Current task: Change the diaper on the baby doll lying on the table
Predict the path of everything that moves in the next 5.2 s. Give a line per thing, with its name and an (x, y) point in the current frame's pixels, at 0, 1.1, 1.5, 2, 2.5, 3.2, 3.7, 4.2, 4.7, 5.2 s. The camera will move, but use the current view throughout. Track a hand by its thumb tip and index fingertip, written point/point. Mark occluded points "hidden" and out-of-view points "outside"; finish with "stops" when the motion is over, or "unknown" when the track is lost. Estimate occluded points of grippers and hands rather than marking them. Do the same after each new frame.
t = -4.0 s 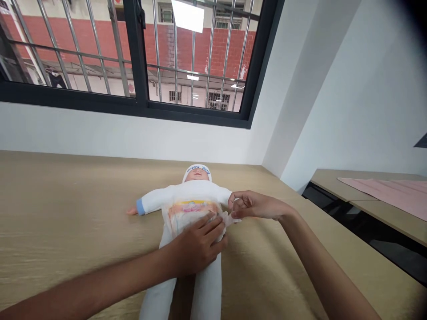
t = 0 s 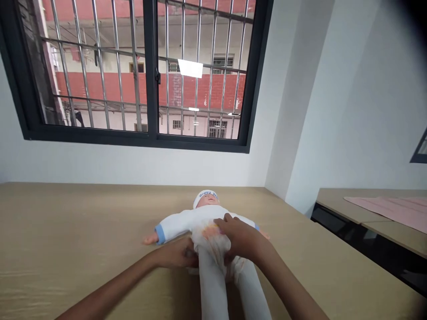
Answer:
white printed diaper: (213, 237) (211, 239) (212, 239) (224, 238) (231, 241) (232, 241) (217, 246) (218, 249) stops
left hand: (203, 254)/(211, 257) (191, 242)/(198, 246) (185, 236)/(177, 243) (186, 220)/(179, 239) (183, 228)/(175, 248) (188, 229)/(179, 250) (203, 227)/(199, 244) (206, 226)/(203, 241) (209, 238)/(207, 238) (211, 240)/(211, 235)
right hand: (231, 265)/(216, 228) (224, 268)/(213, 228) (222, 269)/(211, 230) (193, 260)/(185, 253) (186, 255)/(192, 237) (180, 265)/(187, 239) (225, 240)/(216, 226) (217, 244)/(212, 234) (215, 246)/(208, 233) (217, 236)/(212, 225)

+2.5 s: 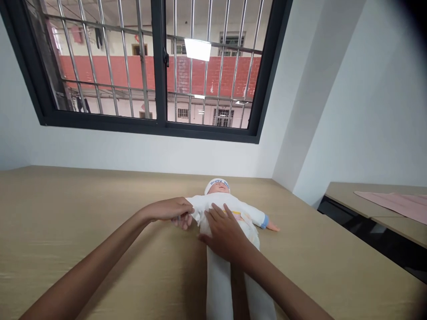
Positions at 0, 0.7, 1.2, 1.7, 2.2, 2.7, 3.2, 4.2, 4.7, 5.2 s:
white printed diaper: (242, 226) (243, 226) (228, 230) (228, 233) stops
left hand: (196, 212)/(189, 229) (202, 213)/(193, 231) (215, 212)/(211, 227) (218, 212)/(214, 225) (220, 222)/(218, 222) (222, 224)/(222, 220) (222, 224)/(220, 221) (217, 223)/(219, 225) (214, 224)/(215, 226) (212, 223)/(212, 227)
right hand: (198, 236)/(203, 221) (193, 244)/(198, 223) (236, 225)/(226, 212) (228, 228)/(222, 219) (226, 230)/(218, 218) (228, 221)/(222, 211) (226, 221)/(221, 218) stops

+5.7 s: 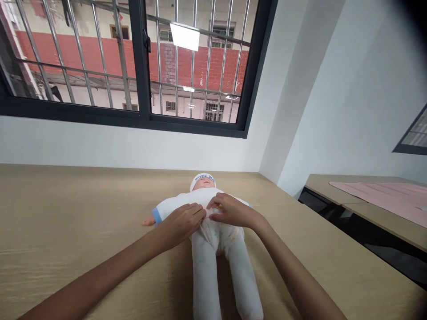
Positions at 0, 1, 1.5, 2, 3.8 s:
left hand: (196, 218)/(198, 225) (196, 218)/(201, 218) (200, 217)/(201, 217) (200, 217)/(201, 220) (195, 210)/(200, 211)
right hand: (214, 216)/(208, 211) (213, 216)/(209, 211) (212, 217)/(209, 211) (214, 217)/(209, 211) (228, 206)/(220, 207)

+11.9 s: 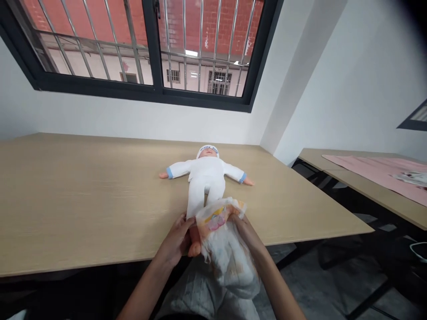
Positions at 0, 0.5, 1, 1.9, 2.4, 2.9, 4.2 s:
baby doll in white outfit: (207, 181) (201, 180) (199, 170) (198, 148) (193, 146) stops
white printed diaper: (225, 244) (233, 233) (237, 212) (240, 190) (199, 189) (192, 182) (191, 189)
left hand: (199, 215)/(200, 213) (190, 212)/(212, 208) (185, 184)/(206, 183) (177, 115)/(201, 120) (169, 113)/(195, 119) stops
right hand: (228, 215)/(224, 214) (247, 208)/(241, 202) unknown

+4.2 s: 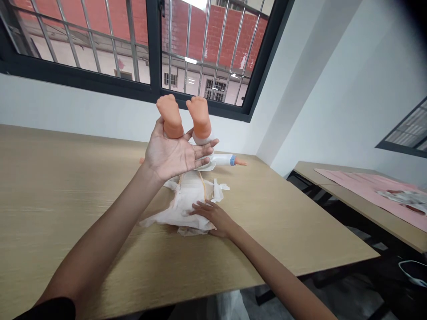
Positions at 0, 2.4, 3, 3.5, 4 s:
baby doll in white outfit: (193, 153) (200, 182) (198, 189) stops
white printed diaper: (187, 204) (210, 204) (200, 211) (191, 216) (194, 216)
left hand: (169, 114)/(205, 125) (185, 203)/(201, 194) (183, 230)/(198, 217) (150, 248)/(159, 232) (191, 182)/(187, 177)

